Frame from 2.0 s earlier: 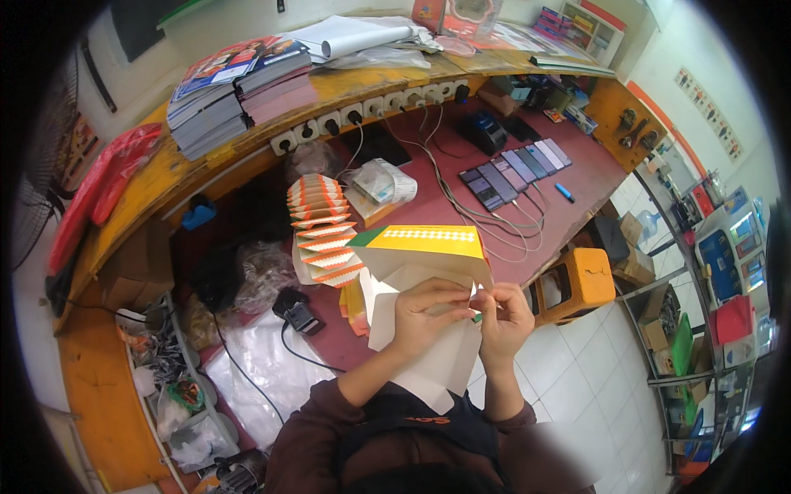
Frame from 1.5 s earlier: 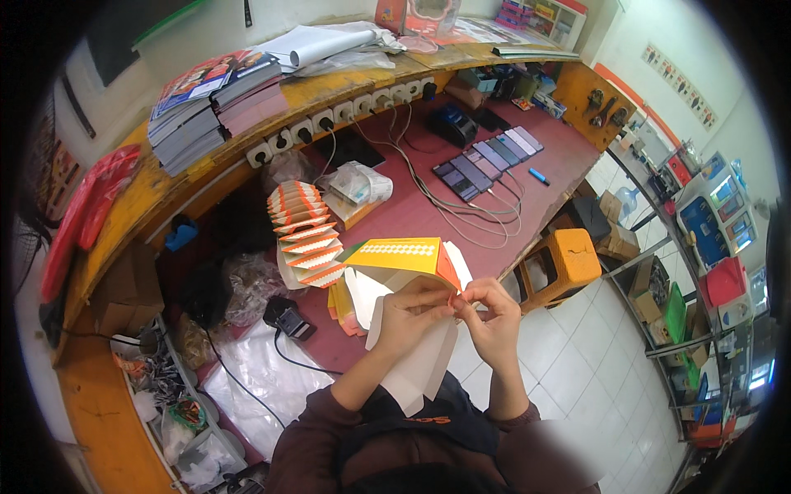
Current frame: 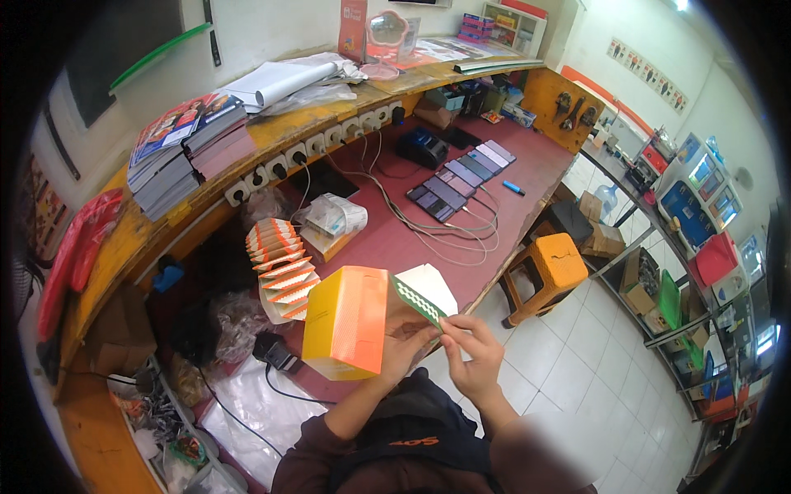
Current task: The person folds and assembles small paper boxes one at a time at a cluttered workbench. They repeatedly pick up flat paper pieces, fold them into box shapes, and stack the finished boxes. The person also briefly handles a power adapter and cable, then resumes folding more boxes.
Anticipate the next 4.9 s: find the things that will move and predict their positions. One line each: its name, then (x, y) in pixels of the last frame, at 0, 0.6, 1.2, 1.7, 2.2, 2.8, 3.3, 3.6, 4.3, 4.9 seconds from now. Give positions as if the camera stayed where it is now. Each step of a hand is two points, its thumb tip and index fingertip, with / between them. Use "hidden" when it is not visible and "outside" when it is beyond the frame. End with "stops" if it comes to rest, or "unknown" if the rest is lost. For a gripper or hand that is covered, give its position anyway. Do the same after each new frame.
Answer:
printed paper food box: (365, 320) (423, 339) (417, 356) (406, 342) (399, 297) (372, 312) (372, 339) (368, 344) (422, 346) (375, 336)
left hand: (435, 332)/(435, 316) (445, 335)/(447, 306) (414, 321)/(413, 317) (424, 338)/(425, 331) (409, 312)/(405, 293) (419, 316)/(414, 302) (418, 334)/(412, 322) (413, 341)/(406, 326) (427, 333)/(418, 315) (408, 326)/(400, 309)
right hand: (442, 338)/(441, 323) (461, 323)/(467, 306) (445, 327)/(448, 322) (434, 335)/(440, 330) (417, 345)/(417, 306) (445, 325)/(447, 324) (434, 322)/(437, 325) (432, 339)/(434, 329) (452, 318)/(443, 308) (423, 323)/(428, 316)

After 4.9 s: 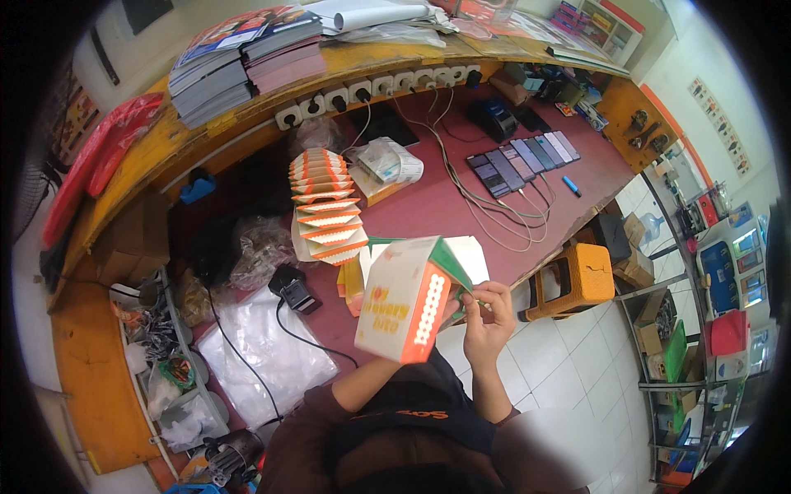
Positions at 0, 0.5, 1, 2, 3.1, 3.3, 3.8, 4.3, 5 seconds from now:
printed paper food box: (408, 300) (411, 236) (421, 254) (446, 228) (444, 229) (444, 223) (423, 220) (415, 288) (399, 335)
left hand: (444, 299)/(441, 279) (442, 267)/(445, 261) (437, 302)/(435, 299) (429, 271)/(427, 251) (449, 276)/(442, 254) (449, 269)/(442, 248) (419, 256)/(407, 242) (415, 291)/(401, 298) (407, 326)/(420, 327)
right hand: (462, 301)/(469, 295) (457, 279)/(449, 267) (474, 179)/(476, 176) (495, 180)/(490, 179) (483, 181)/(487, 172) (485, 180)/(487, 170) (457, 197)/(450, 194) (430, 291)/(443, 294) (433, 290)/(432, 273)

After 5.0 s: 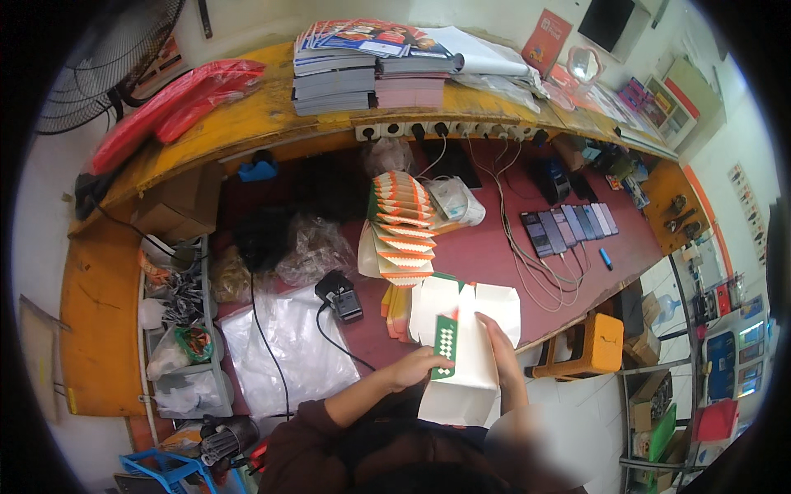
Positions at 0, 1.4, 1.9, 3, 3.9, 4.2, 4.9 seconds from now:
printed paper food box: (460, 364) (388, 240) (390, 238) (388, 255) stops
stack of folded orange-and-white boxes: (400, 227) (406, 210) (397, 211) (392, 218) stops
paper box blank with yellow edge: (467, 304) (467, 304) (467, 304) (461, 316) (478, 315) (468, 320) (462, 295)
left hand: (451, 358)/(460, 360) (372, 242)/(365, 214) (374, 235)/(361, 227) (441, 357)/(449, 333) (485, 321)/(483, 313) (494, 344)/(499, 332) (465, 302)/(466, 296)
right hand: (479, 330)/(479, 314) (414, 244)/(419, 233) (405, 239)/(409, 231) (503, 333)/(524, 325) (507, 334)/(511, 331) (505, 339)/(508, 336) (465, 343)/(487, 308)

